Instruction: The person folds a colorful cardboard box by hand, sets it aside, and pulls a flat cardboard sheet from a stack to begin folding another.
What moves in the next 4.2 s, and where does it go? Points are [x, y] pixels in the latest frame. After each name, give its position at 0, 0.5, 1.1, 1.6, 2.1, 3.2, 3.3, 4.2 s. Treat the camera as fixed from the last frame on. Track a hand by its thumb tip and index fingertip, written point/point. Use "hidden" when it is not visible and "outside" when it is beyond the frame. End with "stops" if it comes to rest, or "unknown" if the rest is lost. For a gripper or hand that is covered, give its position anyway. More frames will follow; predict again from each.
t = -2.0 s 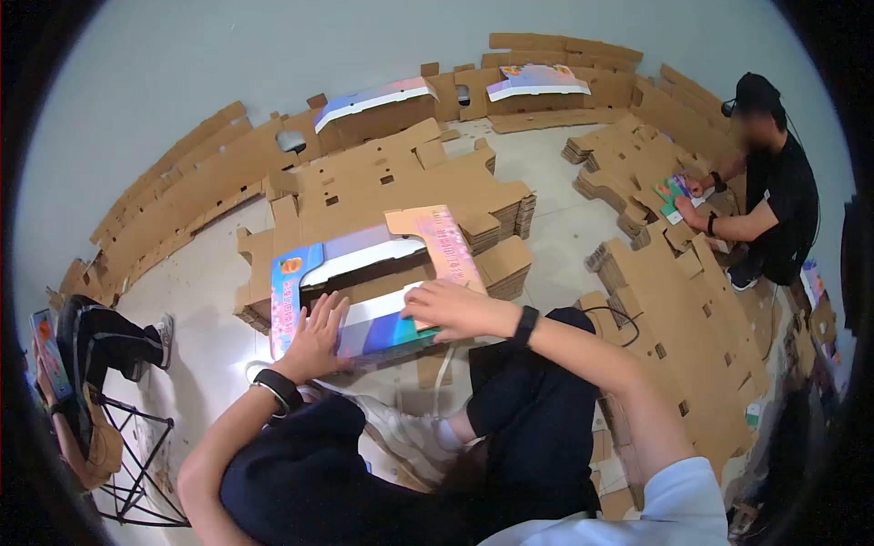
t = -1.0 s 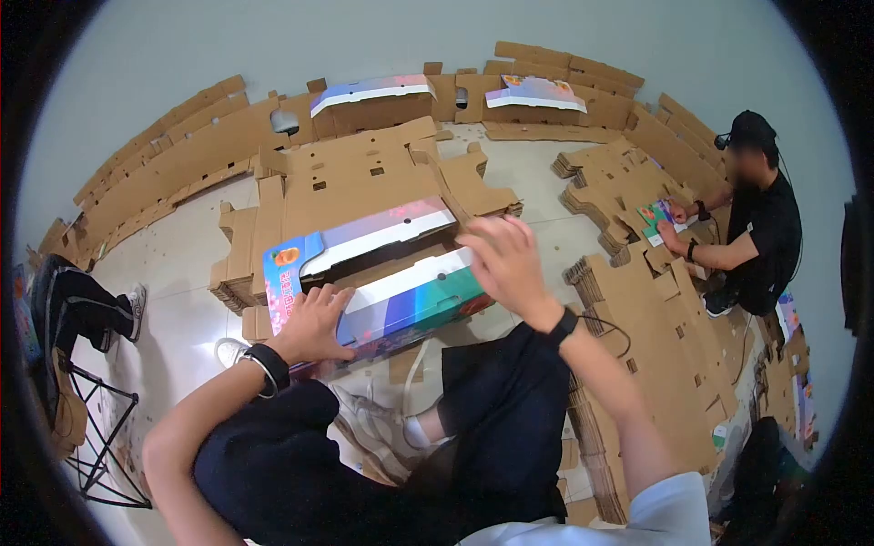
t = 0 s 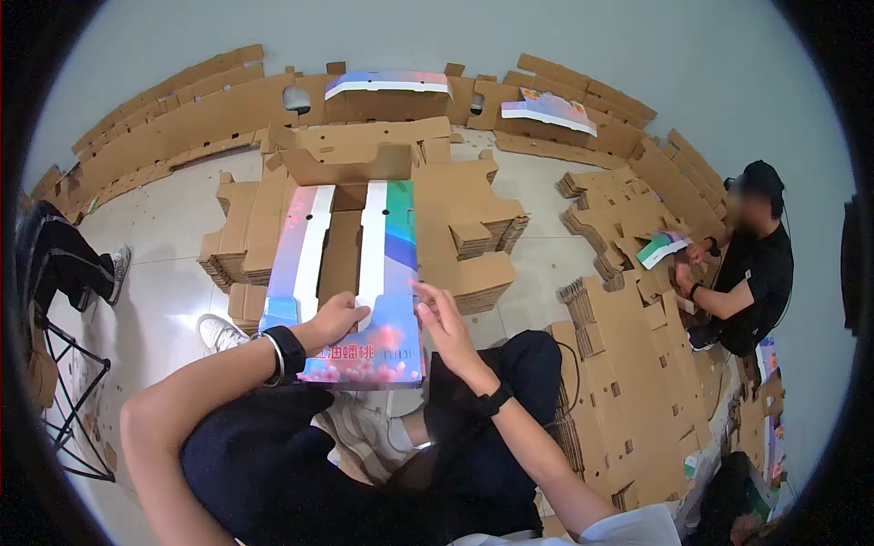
colorful cardboard box: [348, 273] [376, 285] [370, 289] [352, 275] [346, 280] [338, 290] [337, 290] [354, 303]
left hand: [369, 307]/[356, 316] [385, 339]/[367, 344] [376, 326]/[359, 330] [397, 300]/[390, 291] [354, 321]/[344, 298] [367, 305]/[357, 312] [372, 313]/[361, 318] [365, 369]/[367, 350]
right hand: [420, 308]/[416, 291] [428, 333]/[432, 342] [407, 413]/[418, 376] [481, 307]/[472, 294] [435, 364]/[395, 370] [372, 370]/[356, 358] [370, 374]/[359, 363] [532, 380]/[534, 348]

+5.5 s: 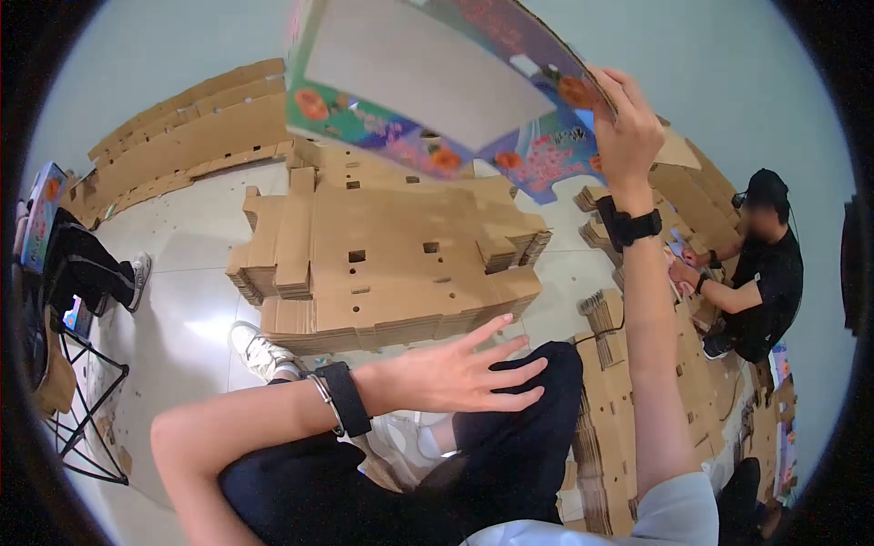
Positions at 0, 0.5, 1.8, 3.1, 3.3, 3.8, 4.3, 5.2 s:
colorful cardboard box: [437, 89] [389, 221] [393, 240] [385, 230] stops
colorful cardboard box: hidden [184, 326] [184, 326] [184, 326] [184, 326] [184, 326] [187, 361] [143, 388]
left hand: [483, 391]/[537, 388] [419, 355]/[464, 334] [296, 351]/[289, 301] [290, 340]/[288, 302] [290, 339]/[289, 300] [199, 379]/[173, 357] [231, 418]/[201, 405] [188, 394]/[183, 389]
right hand: [597, 99]/[588, 75] [443, 297]/[429, 282] [504, 312]/[496, 271] [360, 307]/[356, 292] [356, 315]/[352, 299] [350, 310]/[354, 304] [344, 317]/[342, 299] [429, 381]/[416, 373]

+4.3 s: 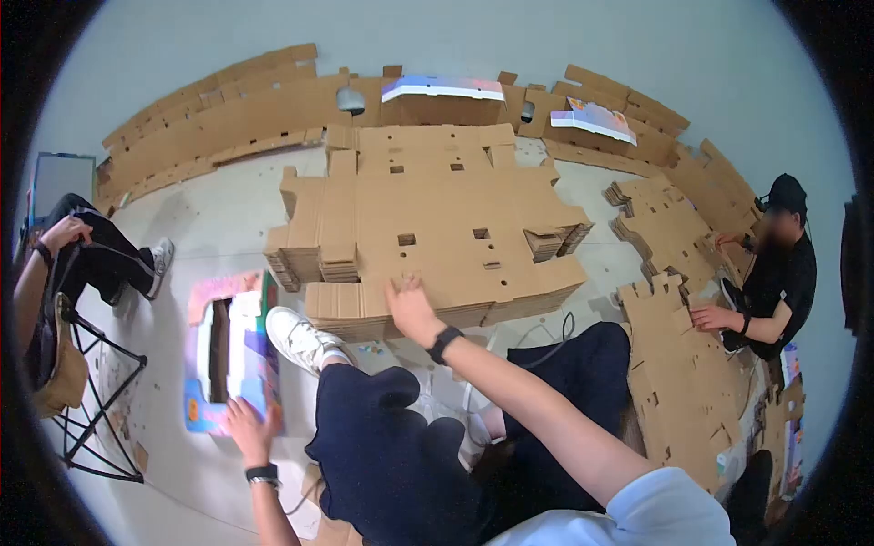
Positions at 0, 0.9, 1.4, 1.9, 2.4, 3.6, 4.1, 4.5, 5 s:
colorful cardboard box: [229, 352] [190, 387] [482, 236] [504, 290] [506, 292] [501, 301] [510, 299] [491, 240] [474, 257]
left hand: [270, 412]/[236, 399] [233, 389]/[226, 383] [457, 297]/[433, 274] [482, 331]/[445, 317] [490, 328]/[448, 315] [482, 326]/[448, 333] [494, 315]/[460, 323] [476, 253]/[458, 278] [486, 263]/[483, 264]
right hand: [398, 303]/[396, 284] [497, 364]/[483, 357] [544, 325]/[541, 291] [543, 334]/[533, 305] [559, 322]/[548, 301] [487, 351]/[491, 348] [510, 360]/[513, 359] [514, 390]/[523, 343] [560, 311]/[561, 295]

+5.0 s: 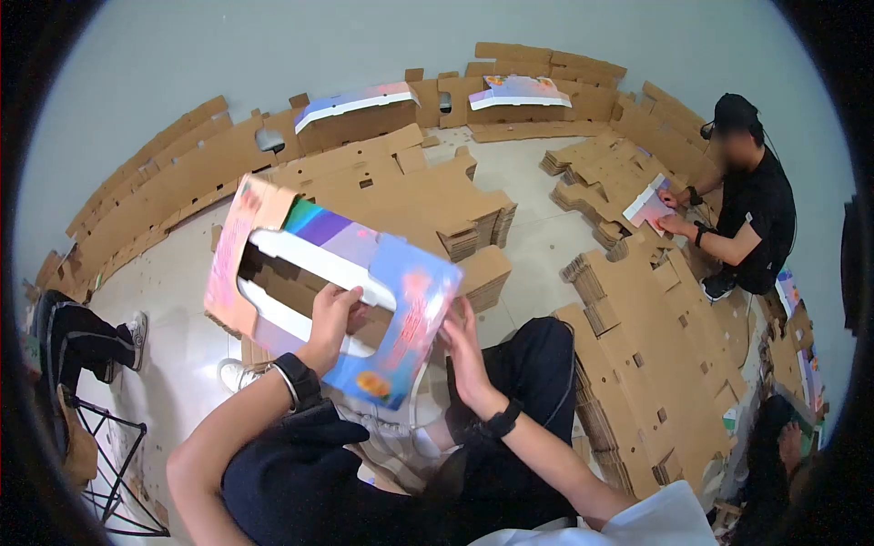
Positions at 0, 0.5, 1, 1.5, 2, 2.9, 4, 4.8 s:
colorful cardboard box: [332, 289] [332, 303] [332, 304] [333, 307] [327, 295] [340, 310] [343, 301] [353, 325]
left hand: [358, 289]/[360, 289] [349, 322]/[335, 318] [351, 326]/[336, 327] [344, 326]/[321, 329] [332, 297]/[322, 293] [348, 322]/[352, 294] [365, 352]/[359, 333] [182, 265]/[202, 267]
right hand: [450, 321]/[463, 298] [410, 366]/[409, 333] [371, 379]/[359, 365] [372, 382]/[356, 371] [418, 312]/[393, 291] [400, 342]/[382, 324] [381, 339]/[370, 315] [491, 309]/[473, 309]

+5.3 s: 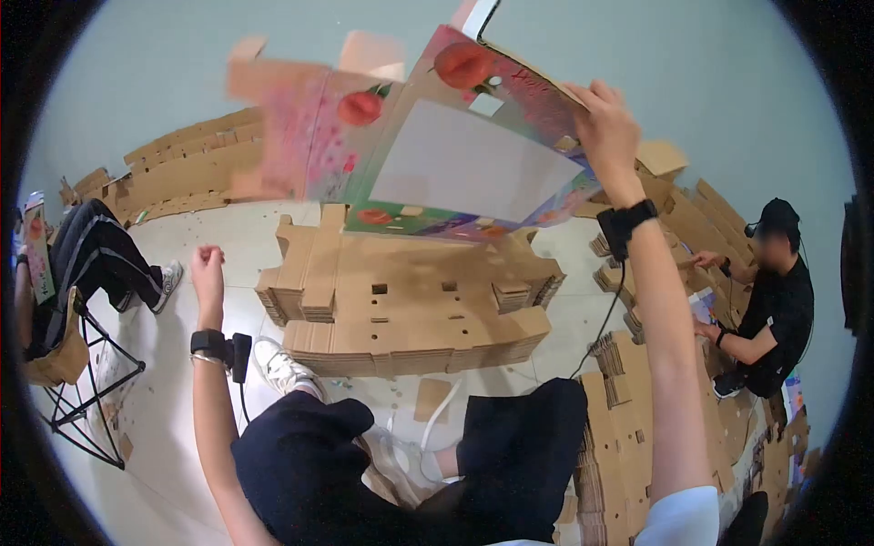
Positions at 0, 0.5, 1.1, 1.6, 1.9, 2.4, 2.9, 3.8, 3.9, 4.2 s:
colorful cardboard box: [451, 150] [417, 293] [414, 292] [412, 294] [415, 294] [414, 270] [398, 266] [405, 271] [406, 271] [414, 269]
left hand: [214, 248]/[217, 249] [224, 286]/[236, 296] [267, 313]/[271, 318] [287, 321]/[286, 323] [287, 313]/[288, 315] [293, 281]/[291, 267] [322, 322]/[319, 310] [323, 362]/[316, 323] [328, 362]/[320, 319] [341, 366]/[331, 319]
right hand: [579, 112]/[570, 90] [417, 405]/[406, 387] [555, 350]/[567, 340] [506, 342]/[520, 364] [506, 336]/[502, 346] [512, 280]/[507, 279] [479, 316]/[484, 303] [512, 317]/[512, 312] [516, 316]/[516, 311] [527, 314]/[525, 310]

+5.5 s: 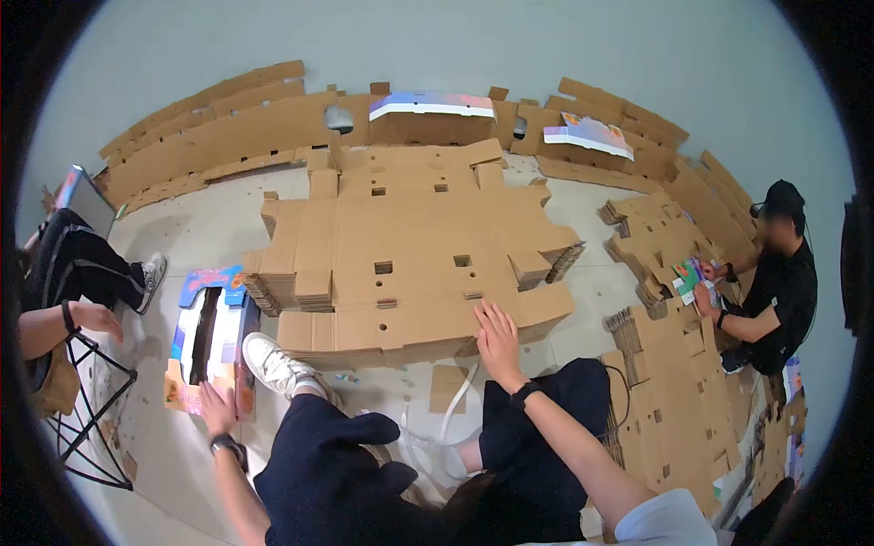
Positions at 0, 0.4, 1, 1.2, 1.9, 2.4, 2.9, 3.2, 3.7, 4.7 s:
colorful cardboard box: [209, 341] [221, 393] [235, 412] [225, 404] [468, 258] [649, 351] [656, 343] [657, 348] [674, 349] [580, 342]
left hand: [230, 392]/[203, 383] [240, 423]/[228, 429] [235, 411]/[228, 415] [223, 399]/[215, 400] [444, 306]/[412, 266] [473, 367]/[447, 377] [478, 368]/[449, 380] [481, 364]/[451, 376] [496, 364]/[464, 378] [482, 353]/[447, 372]
right hand: [481, 331]/[479, 307] [483, 333]/[481, 309] [482, 394]/[469, 377] [502, 414]/[487, 402] [522, 397]/[512, 373] [512, 402]/[509, 395] [503, 402]/[506, 398] [507, 397]/[515, 405] [513, 393]/[530, 407] [546, 309]/[556, 294]

